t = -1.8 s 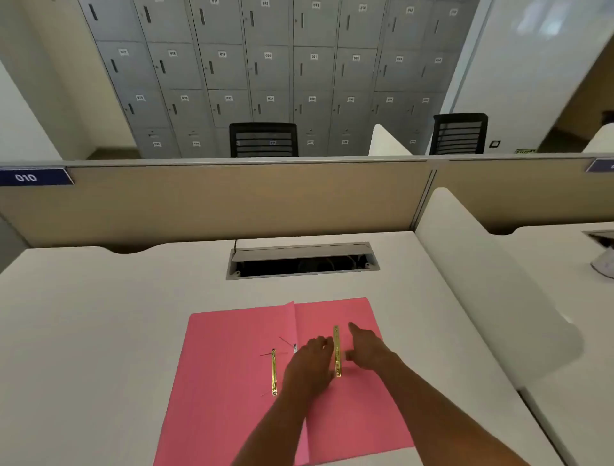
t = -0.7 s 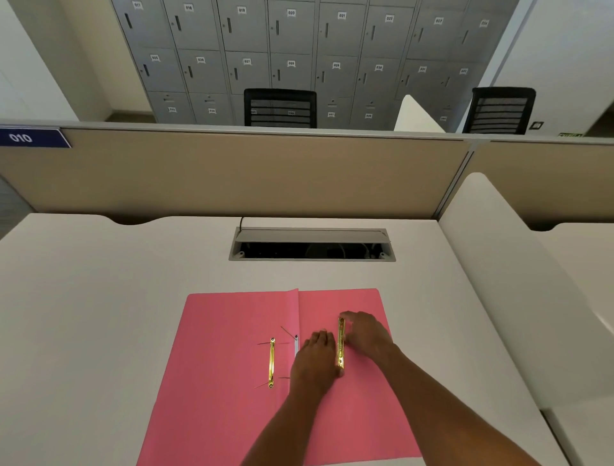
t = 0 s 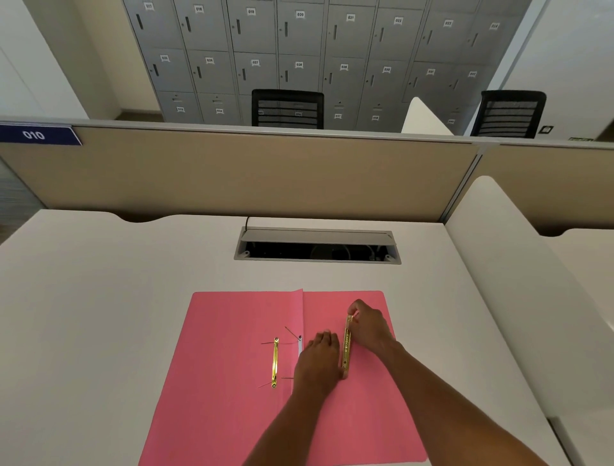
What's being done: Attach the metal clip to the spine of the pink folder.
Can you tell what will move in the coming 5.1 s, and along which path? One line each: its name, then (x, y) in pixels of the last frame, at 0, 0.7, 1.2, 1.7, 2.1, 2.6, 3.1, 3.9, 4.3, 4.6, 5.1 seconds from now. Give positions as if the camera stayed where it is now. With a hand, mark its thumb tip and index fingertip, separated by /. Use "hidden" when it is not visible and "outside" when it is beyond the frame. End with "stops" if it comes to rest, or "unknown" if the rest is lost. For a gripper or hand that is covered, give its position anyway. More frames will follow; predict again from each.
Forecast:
gold metal clip bar: (347, 346) (302, 326) (273, 355) (273, 359) (279, 361) (283, 357) (284, 358) (284, 359) (287, 361) (292, 363) (298, 363)
left hand: (343, 371)/(331, 330) (301, 322)/(303, 325) (269, 354)/(272, 355) (268, 356)/(272, 356) (275, 359)/(277, 359) (276, 360)/(279, 357) (277, 356)/(282, 355) (278, 357)/(283, 358) (282, 359)/(285, 361) (289, 363)/(289, 364) (289, 365)/(290, 367)
right hand: (352, 322)/(348, 317) (309, 304)/(311, 297) (301, 376)/(291, 368) (288, 387)/(283, 386) (291, 384)/(282, 385) (307, 358)/(299, 352) (286, 340)/(279, 338) (291, 338)/(285, 329) (295, 341)/(293, 339) (291, 357)/(294, 361) (305, 360)/(303, 361)

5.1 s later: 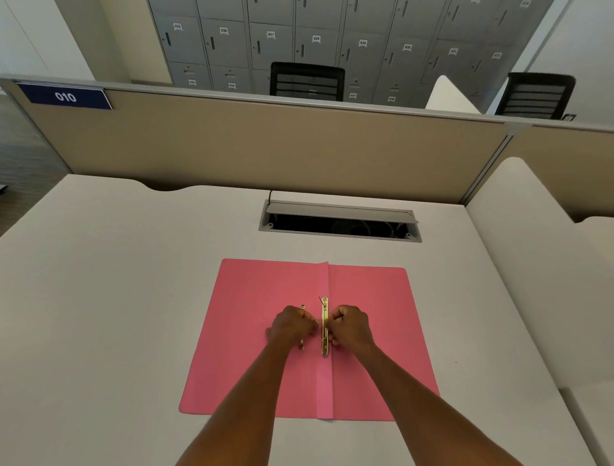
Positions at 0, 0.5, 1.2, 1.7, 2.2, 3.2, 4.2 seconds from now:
left hand: (318, 328)/(318, 329) (327, 324)/(310, 326) (327, 322)/(298, 285) stops
right hand: (332, 324)/(331, 326) (330, 327)/(337, 330) (330, 312)/(327, 306) (331, 306)/(331, 302) (326, 304)/(325, 302) (331, 303)/(333, 304) (328, 298)/(331, 289)

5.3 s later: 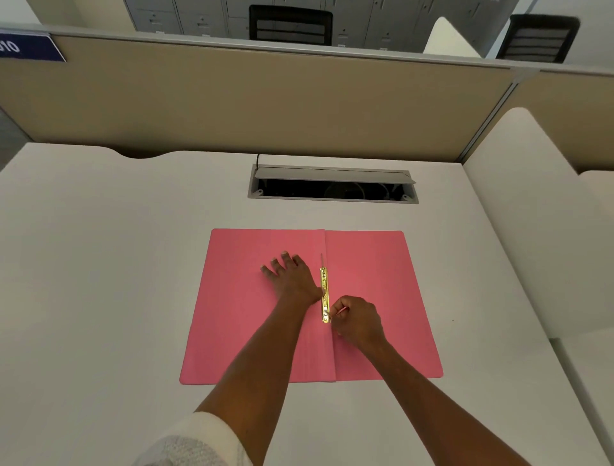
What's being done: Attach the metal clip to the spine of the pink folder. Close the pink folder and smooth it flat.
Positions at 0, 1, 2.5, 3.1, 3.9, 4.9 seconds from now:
pink folder: (310, 302) (310, 302) (310, 302) (310, 302) (310, 302) (322, 303)
left hand: (322, 291)/(292, 255) (321, 291)/(292, 254) (324, 311)/(291, 256) (325, 313)/(293, 257) (327, 312)/(294, 259) (222, 282)/(210, 285)
right hand: (337, 319)/(330, 319) (336, 320)/(325, 316) (339, 325)/(329, 324) (343, 321)/(338, 315) (353, 301)/(369, 275) (352, 303)/(368, 276)

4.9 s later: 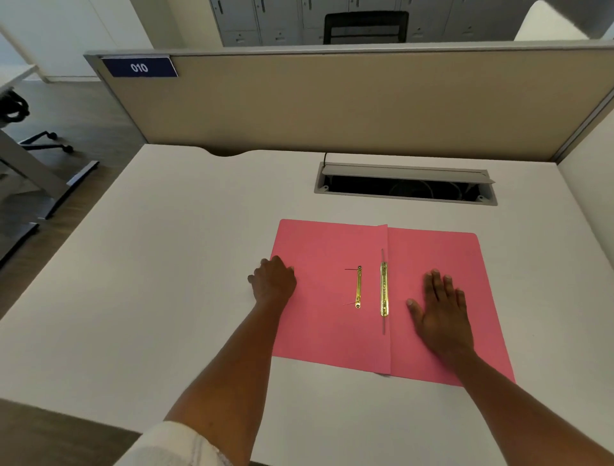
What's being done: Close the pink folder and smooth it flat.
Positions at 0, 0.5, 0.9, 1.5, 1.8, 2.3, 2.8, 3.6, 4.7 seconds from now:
pink folder: (382, 296) (382, 298) (378, 296) (394, 296) (419, 300) (468, 311) (460, 308) (432, 308) (429, 316)
left hand: (288, 266)/(277, 268) (274, 261)/(264, 269) (282, 250)/(273, 261) (328, 215)/(329, 225) (377, 209)/(376, 218) (472, 245)/(464, 253) (509, 288)/(501, 290) (492, 318)/(483, 312) (384, 289)/(377, 295)
right hand: (413, 301)/(432, 276) (413, 301)/(432, 276) (413, 301)/(432, 276) (412, 300)/(431, 275) (435, 306)/(452, 281) (478, 314)/(493, 288) (513, 313)/(515, 289) (523, 314)/(515, 303) (466, 317)/(489, 309)

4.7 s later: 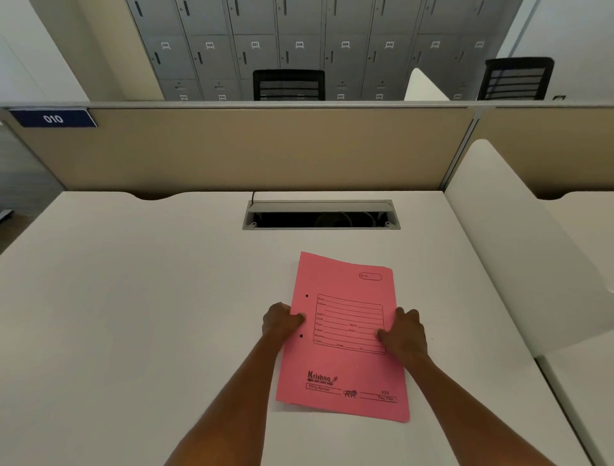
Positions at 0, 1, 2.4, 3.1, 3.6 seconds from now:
pink folder: (345, 334) (267, 297) (208, 240) (202, 239) (202, 239)
left hand: (304, 314)/(299, 320) (221, 290)/(215, 289) (172, 250)/(166, 238) (207, 254)/(198, 235) (206, 254)/(198, 235)
right hand: (377, 331)/(395, 320) (303, 303)/(316, 280) (232, 248)/(243, 232) (211, 250)/(233, 235) (211, 251)/(231, 235)

